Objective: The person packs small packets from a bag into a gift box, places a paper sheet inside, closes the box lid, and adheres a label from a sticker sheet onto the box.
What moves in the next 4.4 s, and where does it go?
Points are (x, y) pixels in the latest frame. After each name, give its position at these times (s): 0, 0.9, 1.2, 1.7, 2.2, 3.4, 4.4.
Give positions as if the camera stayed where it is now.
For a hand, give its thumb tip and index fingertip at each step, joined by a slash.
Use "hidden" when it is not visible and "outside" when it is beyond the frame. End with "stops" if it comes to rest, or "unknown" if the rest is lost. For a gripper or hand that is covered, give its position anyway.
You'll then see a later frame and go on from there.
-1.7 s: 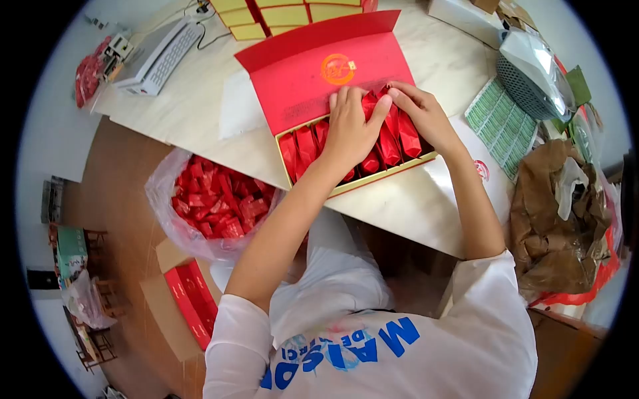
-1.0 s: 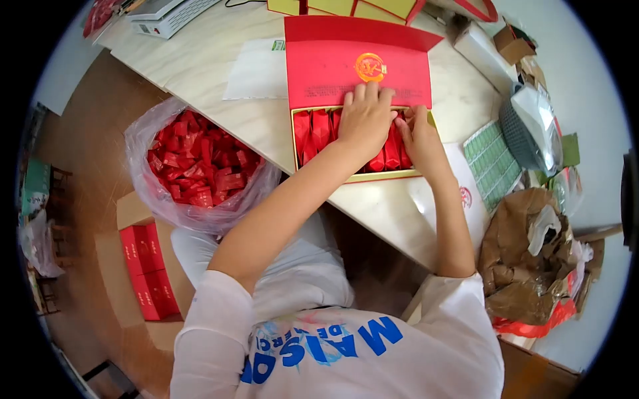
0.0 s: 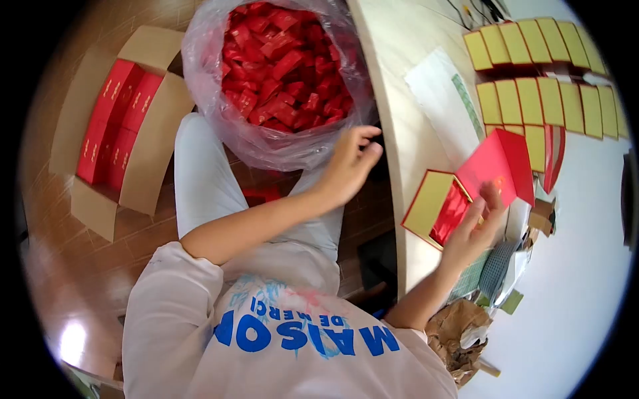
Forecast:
bunch of red packets: hidden hidden hidden (254, 91) (249, 111) (237, 113) (232, 113)
left hand: (376, 150)/(374, 134) (242, 115)/(247, 110) (244, 115)/(248, 112) (234, 109)/(240, 111) (257, 121)/(251, 106) (238, 100)/(232, 104) (234, 100)/(226, 100)
right hand: (474, 194)/(484, 184) (233, 77)/(236, 44) (226, 79)/(231, 57) (244, 96)/(248, 86) (244, 100)/(246, 107) (241, 90)/(242, 77) (260, 94)/(264, 78)

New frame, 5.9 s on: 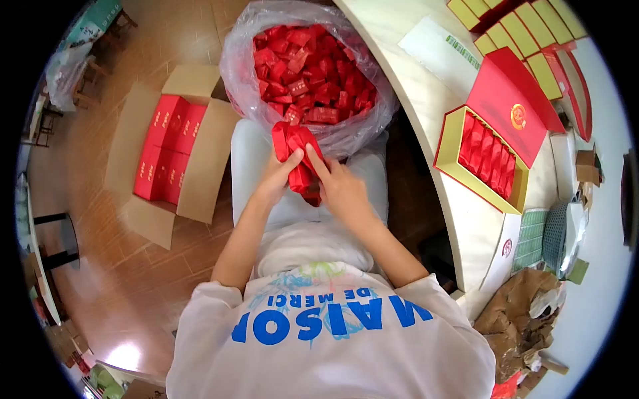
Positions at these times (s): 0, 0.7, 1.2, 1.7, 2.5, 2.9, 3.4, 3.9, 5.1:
bunch of red packets: (299, 160) (308, 178) (311, 202) (514, 172) (523, 190) (517, 192) (500, 192) hidden hidden
left hand: (300, 149)/(291, 133) (298, 167)/(292, 153) (323, 200)/(302, 164) (521, 187)/(522, 124) (535, 174)/(527, 159) (535, 176)/(525, 162) (523, 171)/(526, 161) (312, 111)/(316, 110) (257, 123)/(259, 121)
right hand: (326, 184)/(313, 145) (342, 156)/(327, 162) (323, 182)/(318, 166) (537, 164)/(531, 145) (542, 172)/(531, 174) (538, 175)/(532, 183) (521, 176)/(519, 179) (498, 150)/(497, 148) (323, 76)/(332, 72)

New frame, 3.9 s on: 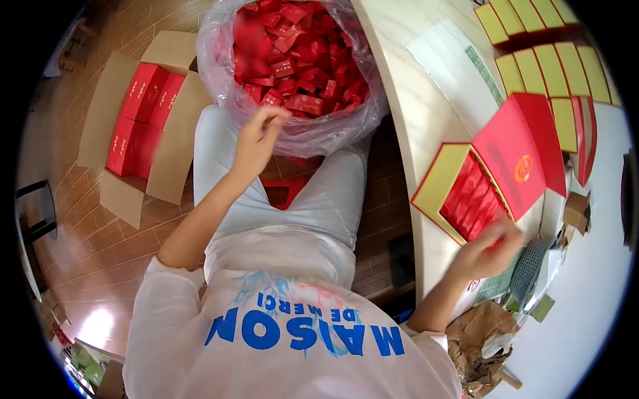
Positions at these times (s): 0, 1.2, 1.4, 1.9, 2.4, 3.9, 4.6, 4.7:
pair of red packets: hidden (303, 68) (282, 114) (285, 144) (292, 167) (522, 257) (523, 242) (524, 240)
left hand: (283, 119)/(289, 116) (225, 116)/(228, 113) (236, 109)/(237, 99) (252, 128)/(256, 119) (286, 149)/(301, 128) (497, 247)/(493, 237) (501, 227)/(492, 223) (500, 226)/(491, 222)
right hand: (492, 219)/(492, 216) (310, 64)/(323, 59) (290, 91)/(293, 89) (310, 137)/(324, 133) (313, 168)/(313, 159) (532, 252)/(546, 254) (518, 237)/(546, 238) (518, 235)/(546, 236)

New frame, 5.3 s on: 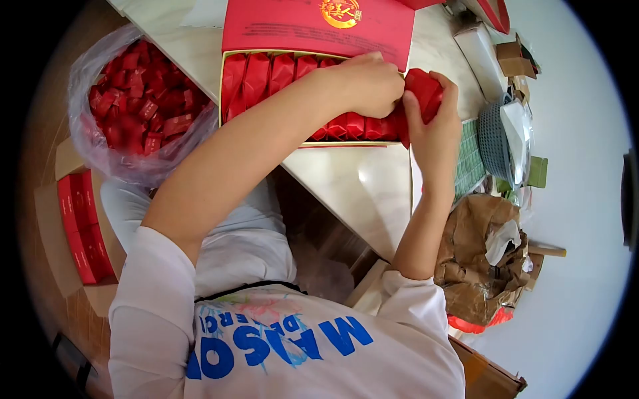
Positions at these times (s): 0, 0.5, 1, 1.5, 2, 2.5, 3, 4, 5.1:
red and gold gift box: (315, 68) (315, 68) (313, 67) (316, 71) (310, 73) (309, 74) (307, 81) (311, 54) (311, 54)
pair of red packets: (419, 102) (408, 107) (404, 109) (403, 107) (401, 75) (401, 65) (391, 83) (404, 99) hidden
translucent white paper sheet with red logo: (416, 180) (416, 180) (416, 180) (416, 180) (416, 180) (416, 180) (416, 180) (428, 165) (387, 75)
left hand: (383, 97)/(375, 102) (388, 88)/(380, 89) (383, 80)/(374, 79) (373, 106)/(383, 104) (397, 105)/(379, 96) (394, 86)/(372, 84) (388, 61)/(396, 47) (335, 122)/(350, 77) (147, 52)/(174, 41)
right hand: (412, 92)/(433, 75) (416, 57)/(413, 75) (402, 48)/(406, 45) (396, 46)/(401, 58) (411, 63)/(407, 63) (411, 87)/(414, 65) (386, 93)/(402, 73) (410, 172)/(422, 179) (352, 122)/(345, 92)

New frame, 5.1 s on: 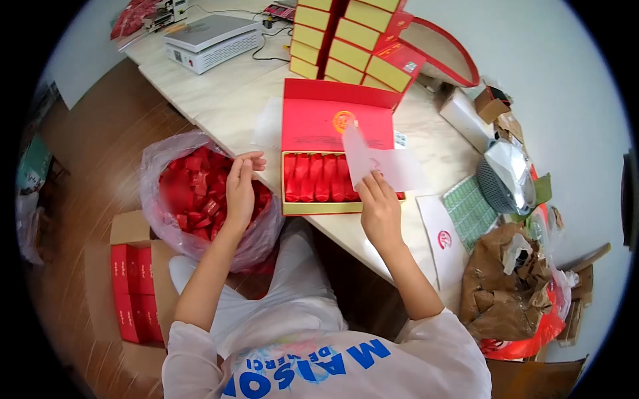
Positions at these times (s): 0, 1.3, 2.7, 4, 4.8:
red and gold gift box: (337, 162) (342, 191) stops
white sticker sheet with QR labels: (400, 141) (400, 141) (387, 138) (391, 162) (296, 128)
left hand: (248, 159)/(262, 155) (325, 196)/(330, 171) (373, 139)/(367, 135) (411, 143)/(401, 136) (267, 109)/(262, 109)
right hand: (369, 196)/(362, 180) (466, 171)/(448, 163) (398, 155)/(404, 145) (411, 154)/(417, 142) (412, 147)/(418, 143)

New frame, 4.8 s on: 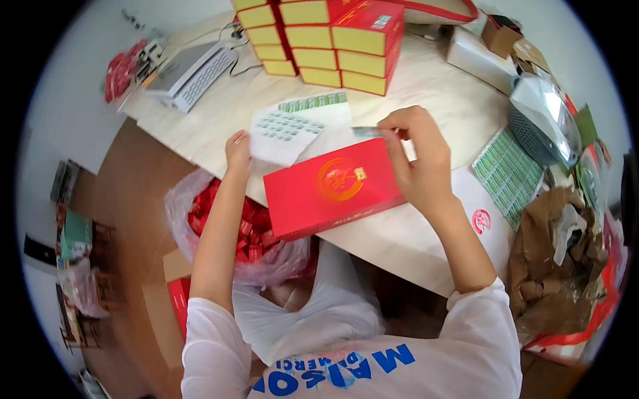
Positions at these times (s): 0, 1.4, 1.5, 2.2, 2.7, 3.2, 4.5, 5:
red and gold gift box: (337, 188) (345, 204) (345, 204) (342, 204) (345, 204) (342, 204) (320, 180) (320, 180)
small QR label sticker: (367, 132) (291, 215) (290, 215) (292, 214) (295, 212) (300, 212) hidden hidden
left hand: (245, 130)/(243, 130) (273, 215)/(295, 204) (273, 215)/(296, 205) (293, 221)/(295, 205) (298, 207)/(298, 200) (273, 223)/(287, 214) (173, 323)/(180, 317) (245, 176)/(242, 164)
right hand: (383, 137)/(386, 131) (299, 205)/(289, 183) (300, 205)/(289, 183) (300, 209)/(285, 186) (311, 190)/(301, 176) (332, 262)/(324, 245) (308, 97)/(306, 91) (286, 110)/(280, 100)

